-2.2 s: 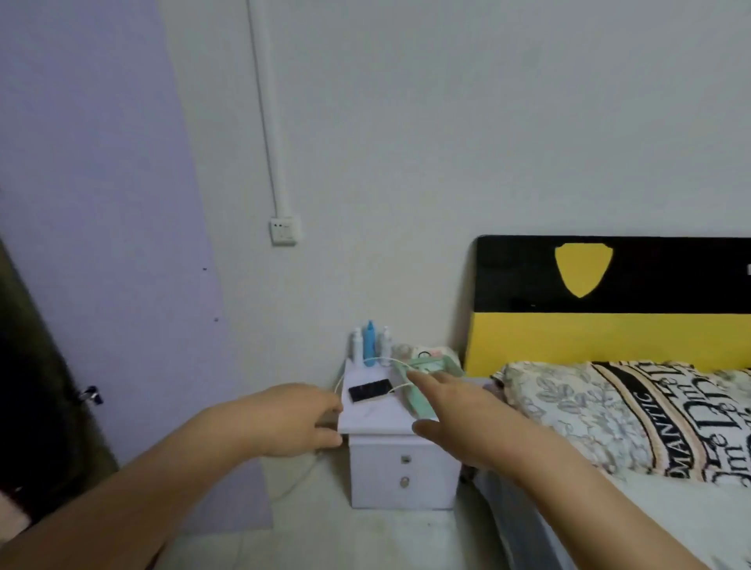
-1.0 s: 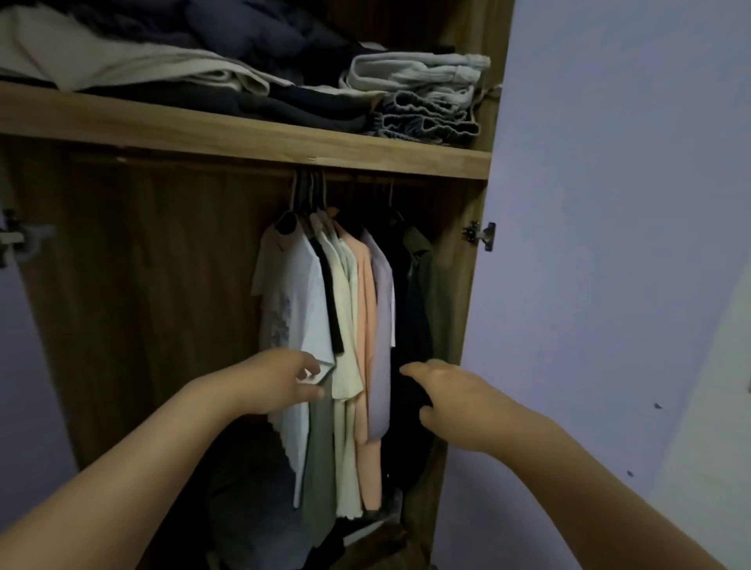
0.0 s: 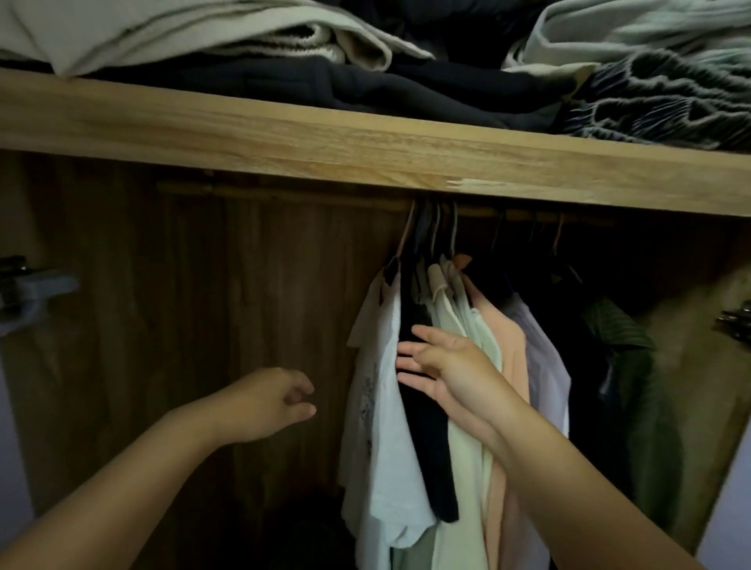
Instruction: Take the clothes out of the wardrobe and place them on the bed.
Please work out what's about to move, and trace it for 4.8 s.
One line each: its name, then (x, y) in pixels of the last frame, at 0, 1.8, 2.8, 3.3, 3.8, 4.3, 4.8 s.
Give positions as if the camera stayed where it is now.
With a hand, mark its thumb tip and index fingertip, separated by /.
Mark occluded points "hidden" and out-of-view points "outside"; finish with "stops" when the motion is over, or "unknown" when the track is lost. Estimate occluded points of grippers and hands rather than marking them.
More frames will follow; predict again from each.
white printed T-shirt on pink hanger: (378, 423) outside hidden hidden hidden hidden hidden
left hand: (320, 406)/(321, 385) (439, 374)/(426, 384) unknown
right hand: (406, 358)/(410, 327) outside unknown

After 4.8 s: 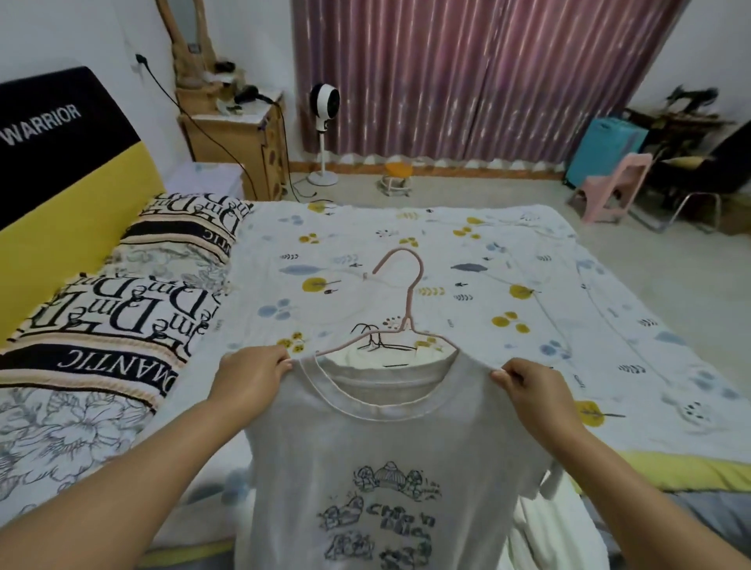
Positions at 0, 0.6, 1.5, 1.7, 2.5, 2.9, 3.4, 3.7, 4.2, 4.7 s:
white printed T-shirt on pink hanger: (381, 494) (397, 399) (358, 427) stops
left hand: (290, 349)/(286, 360) (337, 320)/(329, 329) (352, 365)/(347, 368) (342, 353)/(338, 354) outside unknown
right hand: (493, 369)/(502, 391) (453, 326)/(458, 335) (428, 374)/(422, 376) (411, 359)/(407, 359) (106, 465)/(105, 419) unknown

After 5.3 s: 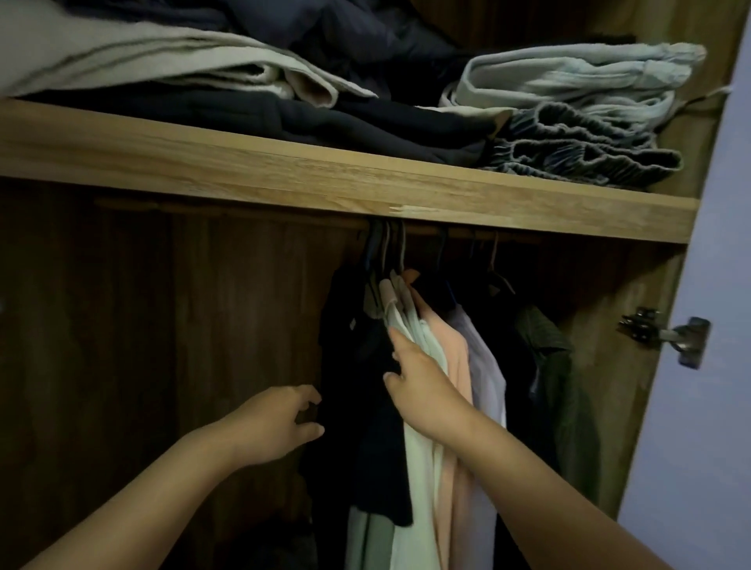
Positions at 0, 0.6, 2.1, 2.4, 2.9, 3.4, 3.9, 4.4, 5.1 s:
black top on black hanger: (358, 405) (329, 397) outside outside hidden hidden hidden hidden hidden
left hand: (326, 424)/(327, 392) (261, 400)/(264, 379) (429, 367)/(421, 367) (657, 523)/(639, 518) unknown
right hand: (384, 369)/(384, 316) (334, 338)/(333, 301) outside unknown

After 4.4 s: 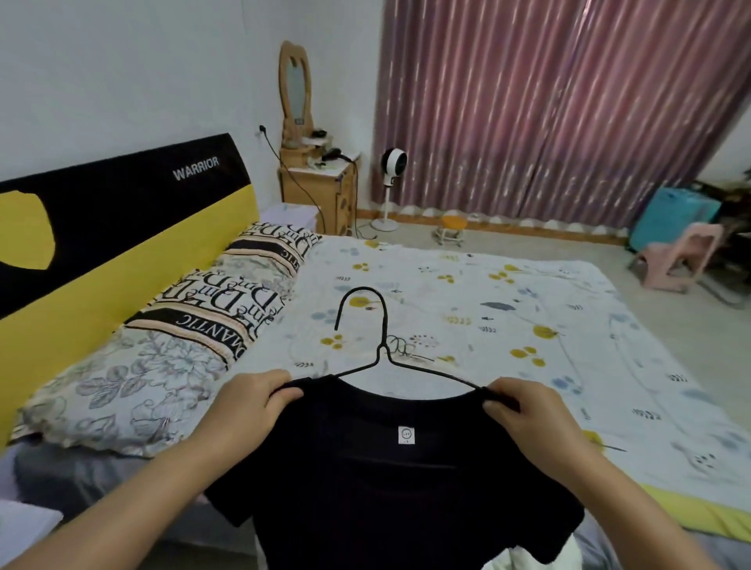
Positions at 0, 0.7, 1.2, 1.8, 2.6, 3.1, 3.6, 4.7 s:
black top on black hanger: (387, 499) (415, 379) (413, 381) (406, 415) (380, 406) stops
left hand: (298, 386)/(284, 406) (374, 317)/(366, 325) (382, 326)/(375, 332) (390, 380)/(385, 372) (318, 336)/(311, 336) (47, 464)/(23, 443) unknown
right hand: (483, 400)/(479, 413) (473, 332)/(467, 334) (455, 337)/(453, 341) (437, 384)/(434, 378) (367, 327)/(363, 327) (143, 381)/(128, 362) unknown

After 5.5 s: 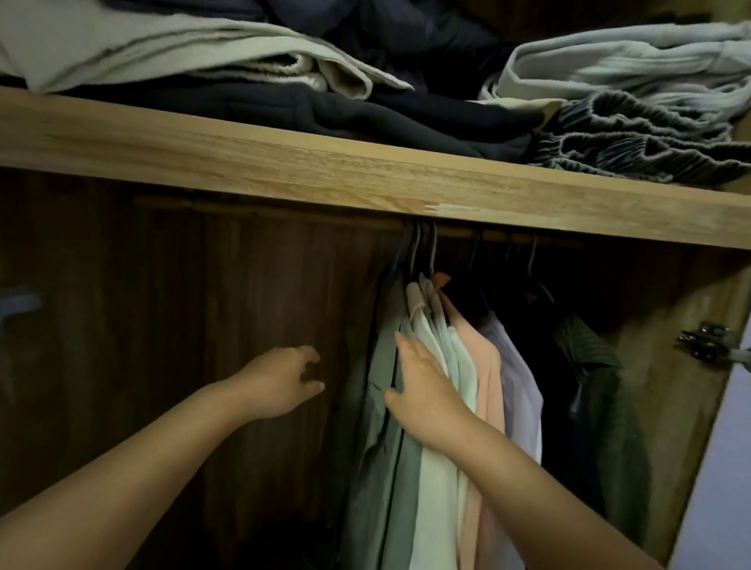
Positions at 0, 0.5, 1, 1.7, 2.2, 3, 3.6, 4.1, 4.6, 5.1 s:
green collared shirt on blue hanger: (381, 452) (342, 409) (347, 393) outside hidden hidden hidden hidden hidden hidden
left hand: (326, 381)/(323, 351) (292, 346)/(296, 326) (278, 316)/(284, 305) (396, 351)/(398, 340) outside unknown
right hand: (381, 382)/(395, 321) (342, 342)/(361, 315) (373, 342)/(384, 284) outside/(569, 529) unknown

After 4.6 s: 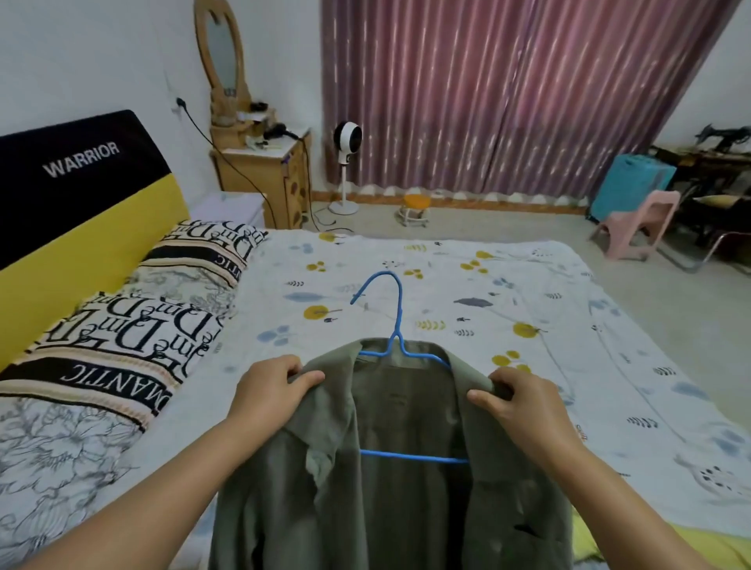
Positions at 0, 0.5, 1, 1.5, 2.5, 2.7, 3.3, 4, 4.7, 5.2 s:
green collared shirt on blue hanger: (399, 482) (385, 421) (372, 448) (373, 454) (259, 548) (259, 548) hidden hidden hidden hidden
left hand: (319, 367)/(296, 385) (332, 337)/(321, 347) (349, 407)/(339, 388) (348, 409)/(341, 413) outside outside unknown
right hand: (466, 387)/(483, 393) (444, 350)/(453, 355) (420, 378)/(421, 376) (401, 408)/(405, 408) (120, 483)/(116, 451) outside unknown

